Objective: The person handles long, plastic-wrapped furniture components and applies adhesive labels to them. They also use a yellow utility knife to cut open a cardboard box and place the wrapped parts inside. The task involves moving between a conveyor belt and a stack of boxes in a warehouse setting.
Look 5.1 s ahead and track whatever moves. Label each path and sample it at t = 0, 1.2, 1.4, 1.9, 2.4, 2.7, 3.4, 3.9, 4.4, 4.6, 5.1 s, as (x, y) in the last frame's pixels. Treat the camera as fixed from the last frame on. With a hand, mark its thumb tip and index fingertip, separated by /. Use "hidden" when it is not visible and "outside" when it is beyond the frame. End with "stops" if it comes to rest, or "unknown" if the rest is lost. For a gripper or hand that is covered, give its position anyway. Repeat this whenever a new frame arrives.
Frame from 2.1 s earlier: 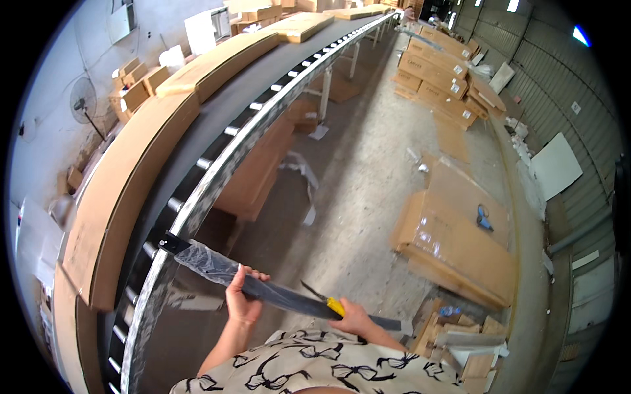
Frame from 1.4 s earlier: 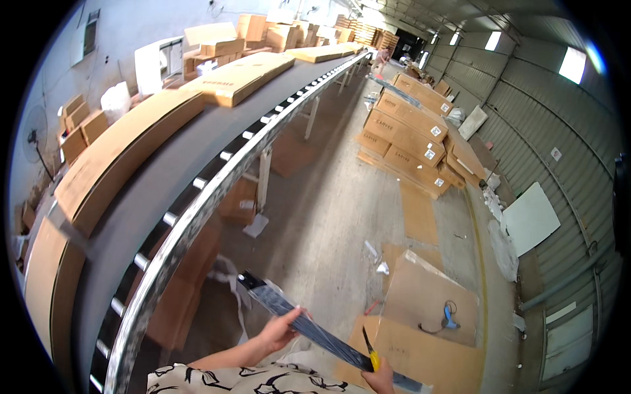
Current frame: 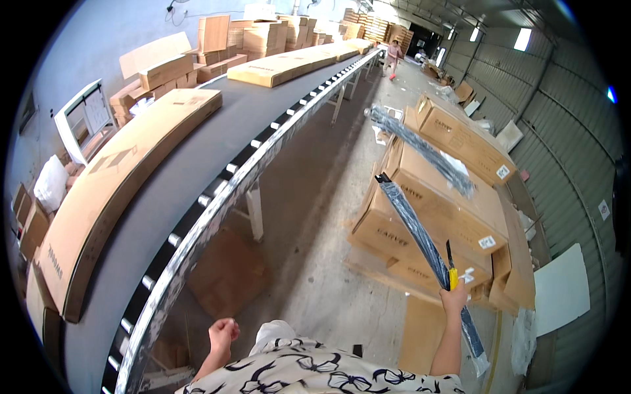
long black bar in plastic wrap: (438, 264) (432, 170) (432, 170) (432, 170) hidden hidden hidden hidden hidden hidden hidden
yellow utility knife: (453, 275) (408, 169) (362, 190) (327, 195) (90, 301) hidden hidden hidden hidden hidden hidden
left hand: (230, 319)/(232, 320) (291, 245)/(291, 246) (288, 278)/(288, 277) outside outside outside unknown
right hand: (446, 291)/(458, 284) (412, 172)/(415, 167) (365, 193)/(368, 187) (320, 204)/(327, 207) (92, 308)/(95, 307) unknown

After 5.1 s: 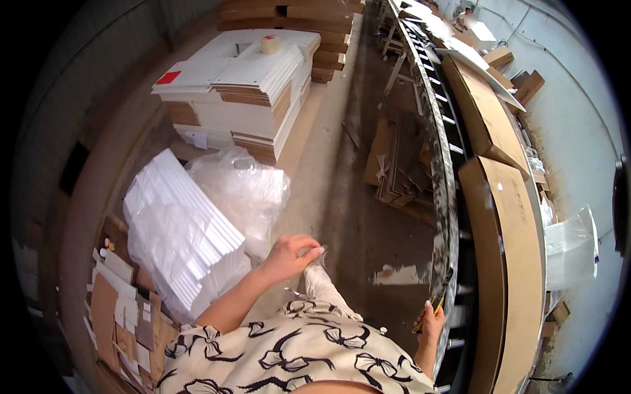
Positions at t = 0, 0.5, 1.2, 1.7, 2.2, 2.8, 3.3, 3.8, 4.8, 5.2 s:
yellow utility knife: (439, 303) (401, 92) (429, 59) (423, 45) (436, 48) (423, 47) (430, 63) (431, 55) (432, 41) (432, 41)
black U-shaped frame in plastic bag: hidden hidden (432, 23) (432, 23) (432, 23) (432, 23) (434, 27) (431, 20) (440, 10) (435, 7)
left hand: (317, 251)/(314, 248) (291, 128)/(287, 132) (390, 41)/(389, 43) (393, 24)/(392, 26) (406, 17)/(406, 17) (422, 22)/(422, 23) (423, 24)/(422, 24) (417, 20)/(416, 22) (424, 12)/(425, 15) (421, 10)/(424, 12)
right hand: (427, 300)/(428, 305) (395, 94)/(397, 97) (423, 59)/(424, 62) (420, 42)/(422, 45) (432, 45)/(432, 46) (422, 43)/(421, 44) (428, 57)/(430, 60) (439, 34)/(440, 36) (439, 14)/(447, 13) (439, 18)/(439, 19)

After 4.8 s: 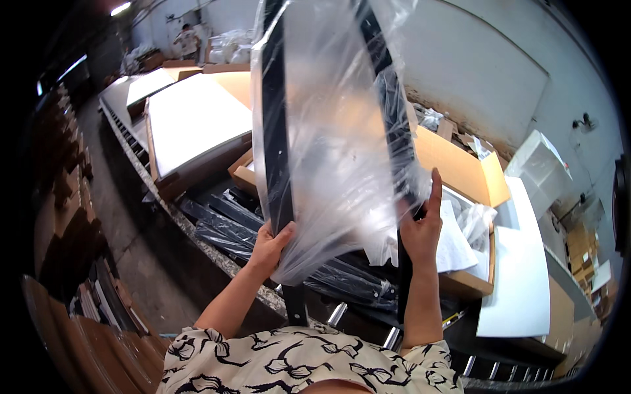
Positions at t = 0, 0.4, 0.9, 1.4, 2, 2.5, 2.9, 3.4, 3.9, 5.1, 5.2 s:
black U-shaped frame in plastic bag: (333, 133) (344, 159) (302, 146) (304, 79) (425, 167) (413, 174) (412, 166) (405, 193) (406, 197) (400, 158) (406, 156)
white printed paper sheet: (451, 239) (451, 239) (451, 239) (440, 236) (446, 237) (430, 236) (422, 229) (464, 313) (427, 323) (410, 301) (410, 301)
left hand: (291, 225)/(297, 222) (289, 245)/(298, 235) (239, 217)/(243, 202) (247, 120)/(242, 102) (327, 164)/(340, 154) (325, 168)/(337, 157) (323, 165)/(333, 153) (326, 180)/(338, 173) (334, 191)/(348, 181) (370, 133)/(379, 128) (378, 126)/(389, 123)
right hand: (403, 204)/(441, 173) (442, 246)/(437, 249) (404, 303)/(405, 299) (462, 258)/(487, 257) (465, 273)/(467, 270) (456, 255)/(467, 256) (442, 255)/(445, 256) (477, 344)/(478, 340) (445, 353)/(444, 352) (479, 235)/(487, 223) (478, 197)/(488, 175)

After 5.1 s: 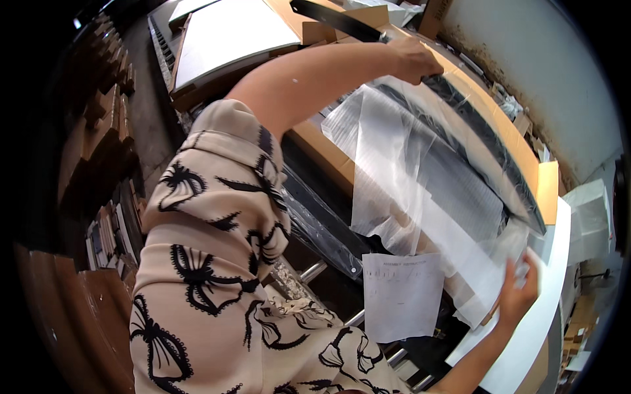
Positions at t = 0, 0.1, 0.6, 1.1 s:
black U-shaped frame in plastic bag: (449, 118) (458, 118) (434, 106) (395, 132)
left hand: (415, 74)/(429, 72) (426, 67)/(442, 68) (428, 28)/(440, 27) (387, 95)/(400, 88)
right hand: (510, 262)/(525, 252) (529, 212)/(552, 191) (540, 171)/(543, 153) (481, 179)/(480, 166)

